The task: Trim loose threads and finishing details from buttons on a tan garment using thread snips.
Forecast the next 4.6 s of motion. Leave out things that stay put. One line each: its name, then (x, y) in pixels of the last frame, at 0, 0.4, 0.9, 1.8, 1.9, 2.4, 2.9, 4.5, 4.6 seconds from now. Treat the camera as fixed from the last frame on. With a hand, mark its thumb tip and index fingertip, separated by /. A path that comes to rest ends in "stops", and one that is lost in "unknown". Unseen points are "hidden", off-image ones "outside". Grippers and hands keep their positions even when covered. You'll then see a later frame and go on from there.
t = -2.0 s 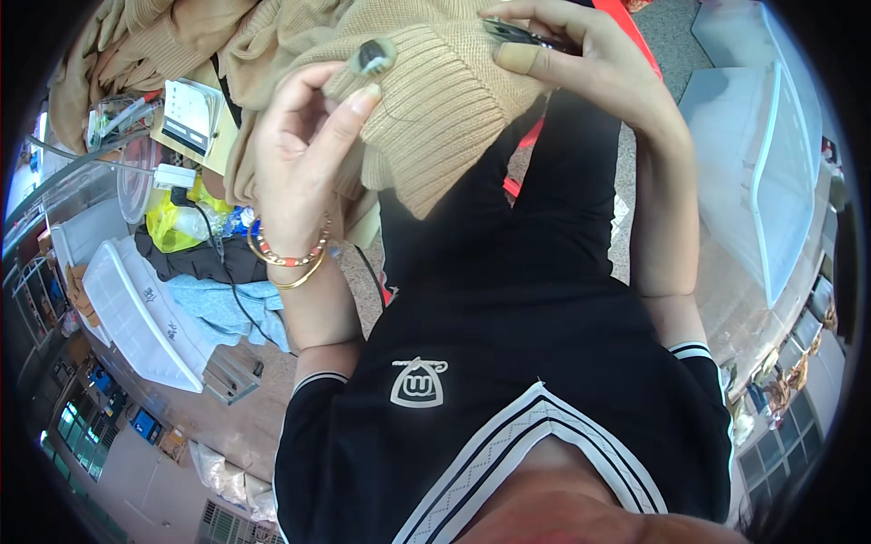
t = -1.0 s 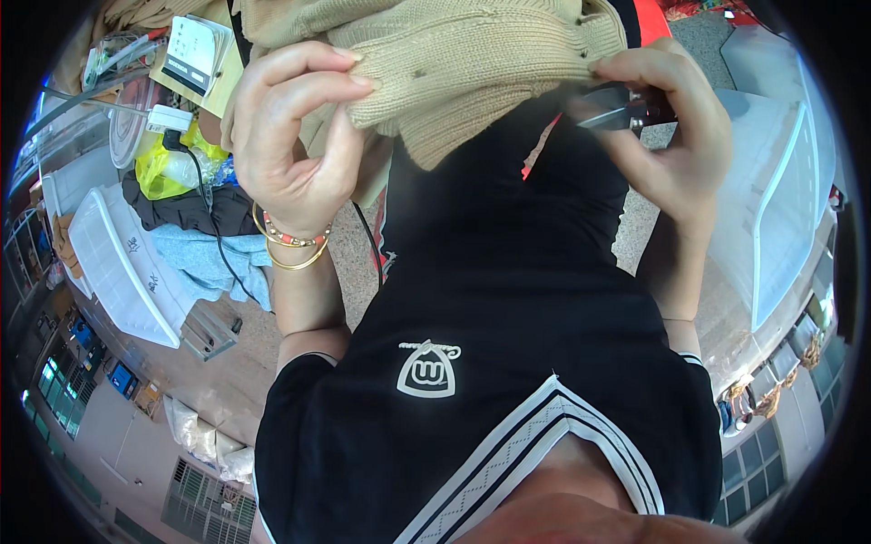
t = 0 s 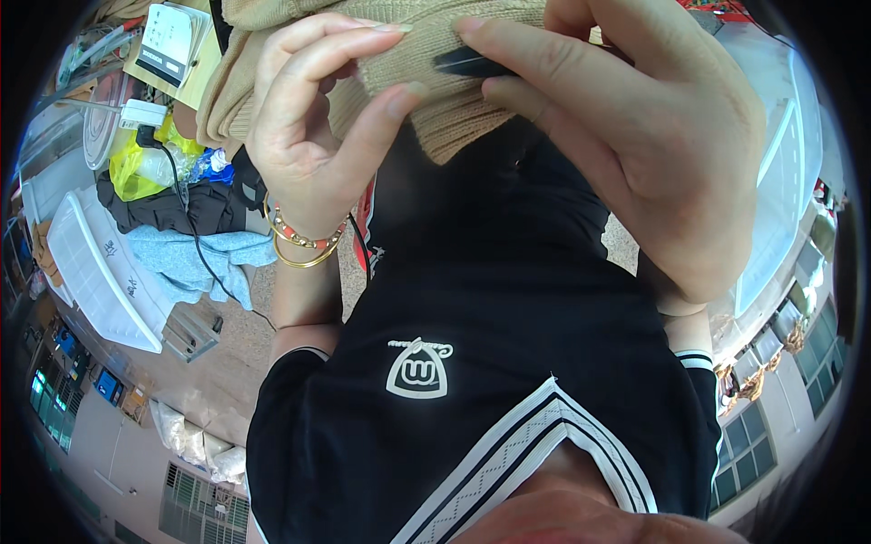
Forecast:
metal thread snips: (476, 63) (476, 63) (501, 55) (609, 104) (606, 106) (569, 62) (541, 55) (621, 49) (617, 45)
tan knit cardigan with buttons: (422, 75) (423, 76) (434, 63) (471, 32) (475, 34) (430, 18) (409, 21) (489, 32) (484, 33)
right hand: (497, 54)/(568, 65) (508, 51)/(569, 49) (551, 52)/(578, 12) (557, 113)/(571, 38) (556, 114)/(570, 41) (573, 108)/(574, 26) (576, 94)/(570, 35) (580, 63)/outside (576, 61)/outside

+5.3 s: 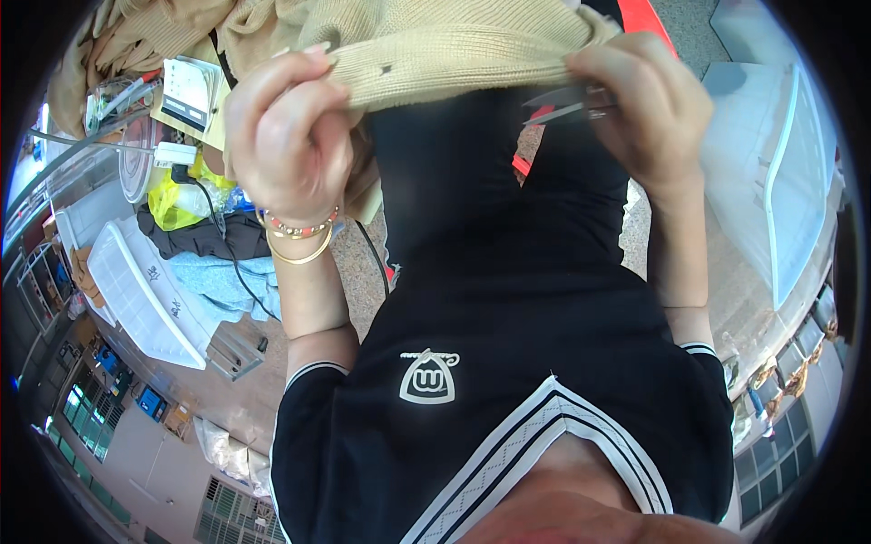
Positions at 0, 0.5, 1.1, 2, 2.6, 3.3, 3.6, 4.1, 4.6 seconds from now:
metal thread snips: (572, 103) (528, 55) (586, 56) (514, 129) (526, 65) (491, 63) (488, 60) (531, 93) (542, 112)
tan knit cardigan with buttons: (435, 54) (393, 56) (424, 60) (396, 107) (371, 41) (402, 39) (404, 37) (413, 66) (427, 67)
left hand: (324, 88)/(334, 79) (392, 111)/(393, 93) (338, 116)/(331, 102) (373, 147)/(366, 133) (416, 84)/(415, 50) (422, 101)/(425, 69) (422, 99)/(426, 67) (314, 94)/(309, 77) (407, 120)/(378, 77)
right hand: (592, 77)/(578, 54) (517, 110)/(503, 17) (540, 95)/(539, 14) (514, 158)/(490, 95) (518, 112)/(523, 33) (515, 101)/(514, 37) (512, 91)/(507, 35) (523, 126)/(519, 57) (543, 125)/(531, 70)

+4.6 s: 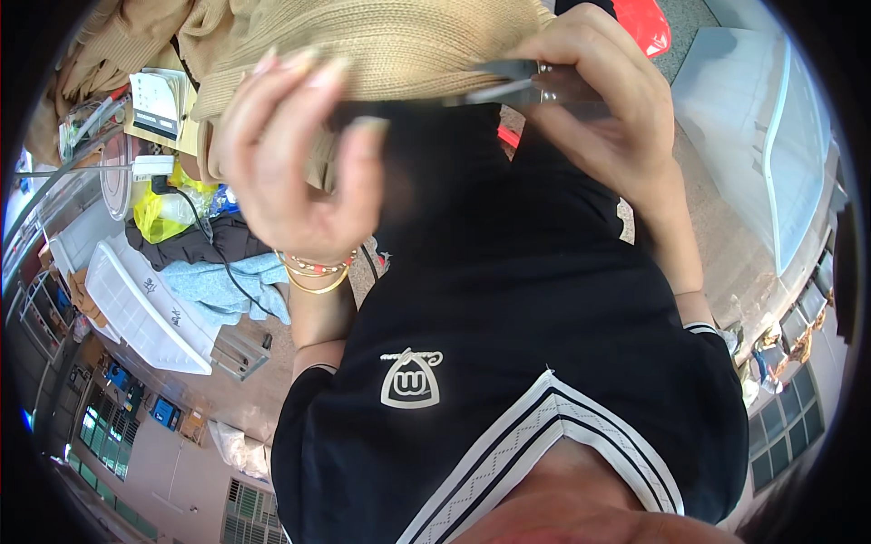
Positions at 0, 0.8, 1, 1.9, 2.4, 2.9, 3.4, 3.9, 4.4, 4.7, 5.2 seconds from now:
metal thread snips: (524, 84) (435, 67) (436, 80) (445, 43) (508, 48) (516, 42) (528, 69) (515, 74) (507, 71) (507, 70) (493, 69)
tan knit cardigan with buttons: (388, 48) (330, 57) (353, 66) (359, 66) (370, 46) (372, 45) (382, 25) (377, 19) (377, 16) (377, 14) (371, 11)
left hand: (372, 109)/(331, 66) (319, 95)/(331, 68) (320, 93)/(333, 59) (288, 80)/(301, 46) (252, 77)/(256, 44) (243, 105)/(216, 64) (428, 86)/(421, 42) (424, 83)/(405, 41) (429, 87)/(405, 42) (427, 87)/(405, 45) (421, 87)/(399, 46)
right hand: (526, 99)/(508, 38) (452, 115)/(418, 27) (471, 120)/(437, 41) (478, 81)/(459, 7) (512, 90)/(502, 3) (507, 85)/outside (521, 108)/(534, 29) (510, 109)/(528, 37) (510, 100)/(520, 42) (511, 100)/(516, 42) (504, 97)/(500, 52)

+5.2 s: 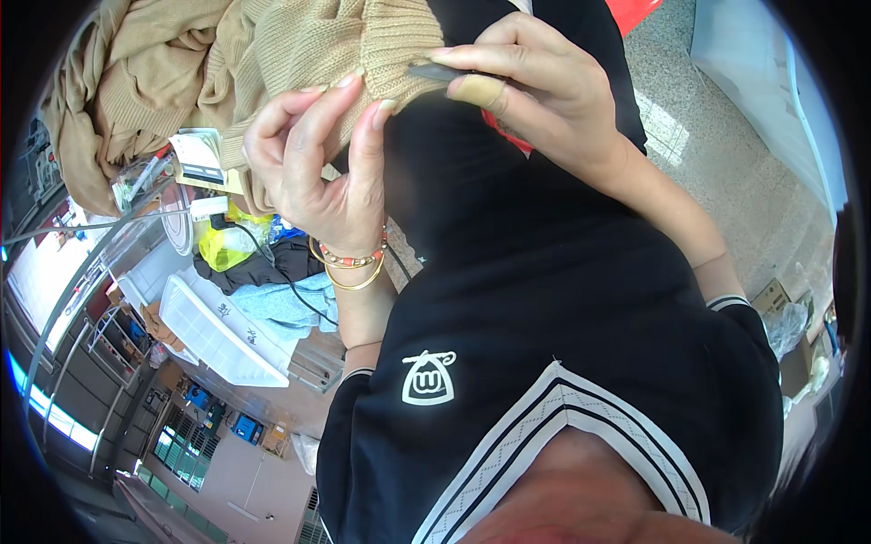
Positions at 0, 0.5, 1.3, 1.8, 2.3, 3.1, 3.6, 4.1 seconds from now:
metal thread snips: (441, 72) (517, 25) (580, 30) (596, 43) (584, 45) (584, 42) (594, 33) (474, 43)
tan knit cardigan with buttons: (333, 54) (320, 53) hidden (86, 55) (86, 55) hidden hidden hidden
left hand: (388, 106)/(351, 82) (279, 128)/(205, 70) unknown
right hand: (463, 94)/(439, 56) (526, 48)/(506, 21) (580, 46)/(574, 24) (591, 60)/(586, 35) (584, 59)/(578, 41) (583, 54)/(576, 39) (599, 42)/(587, 21) (412, 39)/outside

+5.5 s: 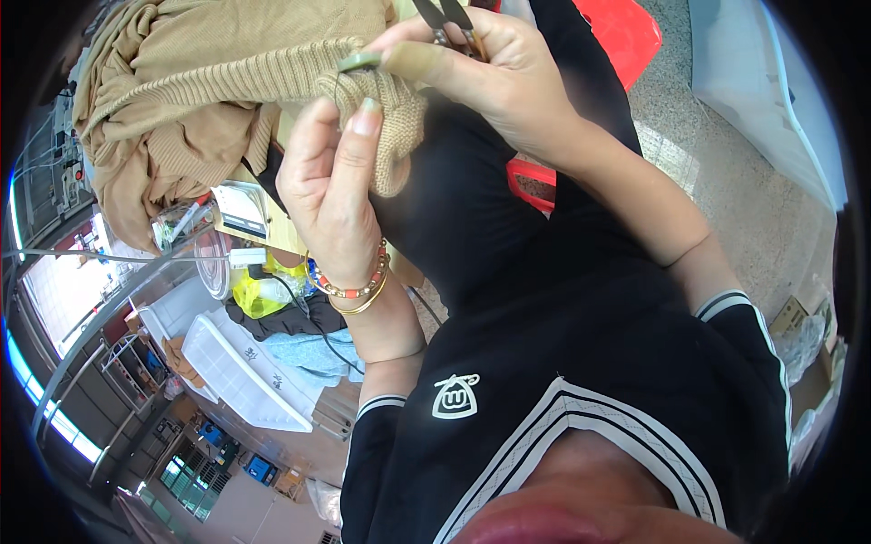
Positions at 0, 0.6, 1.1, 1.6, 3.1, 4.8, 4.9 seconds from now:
metal thread snips: (452, 22) (341, 72) (299, 80) outside (478, 158) (444, 164) (445, 161)
tan knit cardigan with buttons: (293, 68) (256, 121) (283, 83) (250, 89) (365, 144) (357, 141) (359, 141)
left hand: (356, 120)/(354, 86) (245, 192)/(303, 127) (650, 322)/(632, 312) (139, 355)/(139, 326) (394, 192)/(380, 153) (378, 177)/(369, 167) (379, 182)/(368, 172)
right hand: (387, 62)/(369, 56) (314, 115)/(278, 106) (293, 117)/(269, 101) (331, 26)/outside (447, 204)/(430, 180) (479, 182)/(414, 133) (482, 183)/(418, 133)

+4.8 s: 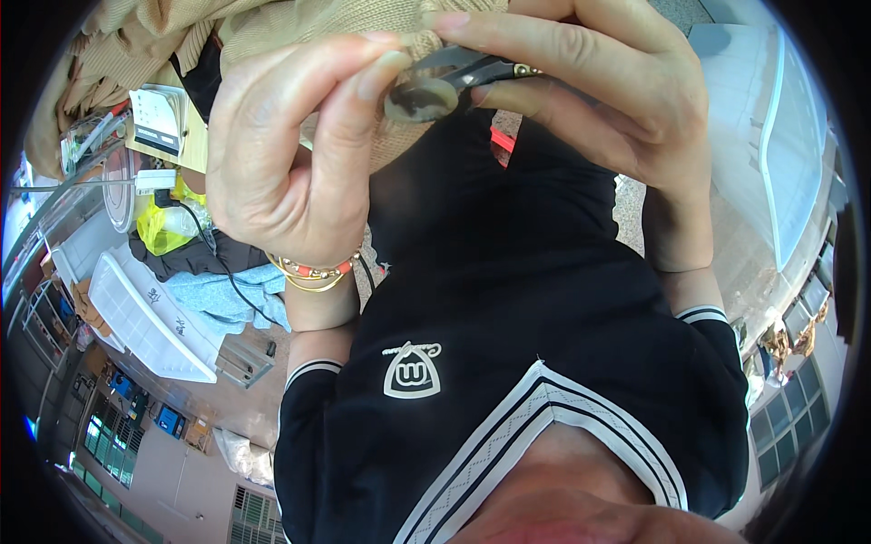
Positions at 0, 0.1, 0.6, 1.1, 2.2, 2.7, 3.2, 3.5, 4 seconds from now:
metal thread snips: (476, 67) (480, 62) (487, 64) (493, 48) (463, 75) (560, 44) (613, 84) (587, 82) (594, 76)
tan knit cardigan with buttons: (333, 27) (336, 27) (338, 27) (337, 25) (343, 12) outside (366, 16) stops
left hand: (374, 58)/(366, 42) (373, 64)/(364, 47) (371, 68)/(362, 51) (362, 70)/(362, 46) (372, 49)/(370, 29) outside unknown
right hand: (507, 104)/(456, 12) (513, 107)/(463, 14) (517, 111)/(465, 11) (506, 88)/(451, 1) (497, 88)/(440, 32) (542, 75)/(539, 7) (558, 61)/(570, 20) (551, 63)/(558, 26) (573, 64)/(572, 29)

